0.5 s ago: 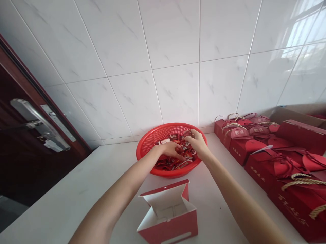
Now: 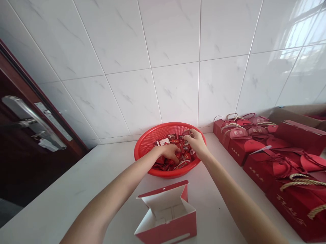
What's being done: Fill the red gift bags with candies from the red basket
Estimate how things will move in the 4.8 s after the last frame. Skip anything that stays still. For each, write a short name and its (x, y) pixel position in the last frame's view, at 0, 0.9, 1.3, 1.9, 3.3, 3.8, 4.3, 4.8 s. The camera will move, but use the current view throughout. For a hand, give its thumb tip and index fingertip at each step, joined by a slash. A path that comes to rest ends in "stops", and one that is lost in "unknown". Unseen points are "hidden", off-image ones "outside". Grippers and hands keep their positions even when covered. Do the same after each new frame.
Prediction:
handful of red wrapped candies: (186, 136) (186, 134) (186, 134) (185, 133) (187, 134) (183, 134) (182, 134) (180, 133)
handful of red and white wrapped candies: hidden hidden (179, 148) (168, 136) hidden (172, 136) (173, 136) (166, 131)
left hand: (177, 163)/(175, 159) (183, 167)/(183, 160) (179, 156)/(181, 152) (180, 139)/(177, 133) unknown
right hand: (184, 136)/(186, 136) (185, 136)/(185, 136) (185, 135)/(184, 133) (183, 134)/(184, 132) (185, 130)/(186, 132) (180, 136)/(180, 133) (180, 138)/(179, 130) (176, 137)/(176, 121)

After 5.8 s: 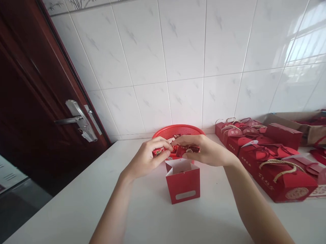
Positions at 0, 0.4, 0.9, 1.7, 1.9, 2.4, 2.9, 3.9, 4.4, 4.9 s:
red gift bag with window: (183, 182) (183, 182) (183, 182) (183, 182) (183, 182) (183, 178) (182, 177) (184, 175) (196, 187) (196, 197)
handful of red wrapped candies: (187, 148) (187, 146) (184, 144) (175, 146) (184, 135) (180, 144) (179, 165) hidden hidden hidden
handful of red and white wrapped candies: (159, 151) (165, 159) (163, 156) hidden hidden hidden hidden hidden hidden hidden
left hand: (171, 151)/(175, 155) (174, 165)/(177, 168) (174, 161)/(179, 156) (165, 133)/(172, 126) (171, 143)/(173, 148) (177, 169)/(183, 156) (175, 170)/(183, 151) (179, 159)/(185, 148) (184, 167)/(184, 157) (183, 173)/(182, 167)
right hand: (185, 155)/(171, 150) (183, 150)/(179, 149) (178, 147)/(173, 145) (171, 147)/(167, 134) (182, 135)/(178, 129) (179, 144)/(178, 137) (184, 153)/(172, 153) (193, 167)/(185, 146) (199, 164)/(195, 165) (197, 166)/(194, 168)

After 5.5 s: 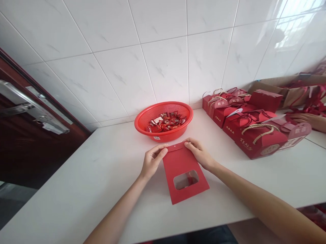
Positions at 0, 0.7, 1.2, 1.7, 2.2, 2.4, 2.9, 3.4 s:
red gift bag with window: (184, 172) (180, 166) (179, 164) stops
left hand: (168, 148)/(169, 147) (162, 147)/(156, 159) (163, 149)/(168, 147) (163, 150)/(169, 142) (162, 149)/(169, 144) (161, 149)/(169, 145) (162, 150)/(171, 146) (162, 148)/(168, 150)
right hand: (183, 141)/(184, 147) (189, 139)/(187, 146) (190, 138)/(183, 142) (189, 138)/(181, 139) (189, 139)/(181, 141) (189, 139)/(181, 142) (189, 139)/(182, 144) (189, 140)/(182, 147)

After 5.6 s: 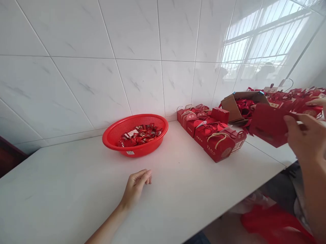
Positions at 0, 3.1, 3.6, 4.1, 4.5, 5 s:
red gift bag with window: hidden hidden hidden (129, 165) (142, 158) (138, 160)

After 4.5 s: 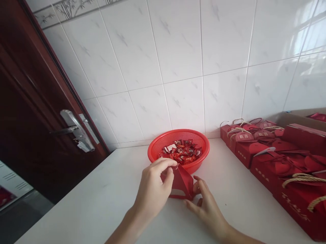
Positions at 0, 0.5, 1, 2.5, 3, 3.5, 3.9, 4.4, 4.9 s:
red gift bag with window: (179, 182) (175, 183) (175, 184) (169, 188) stops
left hand: (170, 167)/(178, 165) (169, 166)/(169, 163) (174, 160)/(174, 160) (181, 163)/(183, 161) (171, 159)/(173, 155) (176, 166)/(179, 161) (181, 149)/(181, 150) (174, 148)/(179, 147) (175, 151)/(183, 146)
right hand: (185, 197)/(190, 190) (186, 198)/(188, 183) (188, 199)/(186, 186) (191, 203)/(192, 201) stops

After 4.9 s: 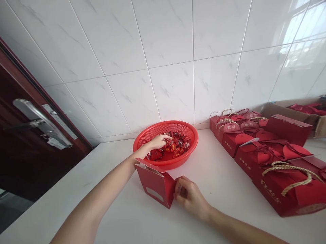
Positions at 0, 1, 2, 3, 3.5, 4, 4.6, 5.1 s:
red candy packet with white label: hidden (173, 137) (173, 131) (181, 132) (178, 133) (178, 133) (175, 131) (164, 135)
red wrapped candies with heart label: hidden hidden hidden (168, 137) (170, 132) (167, 130) (164, 129) (120, 132)
left hand: (163, 145)/(172, 139) (173, 143)/(177, 137) (173, 133)/(175, 128) (171, 140)/(169, 141) (172, 133)/(173, 132) unknown
right hand: (179, 197)/(178, 197) (179, 197)/(177, 196) (169, 130)/(173, 133) (177, 125)/(179, 127) (173, 126)/(175, 128) (174, 126)/(175, 127) (170, 131)/(169, 127) (154, 138)/(154, 130)

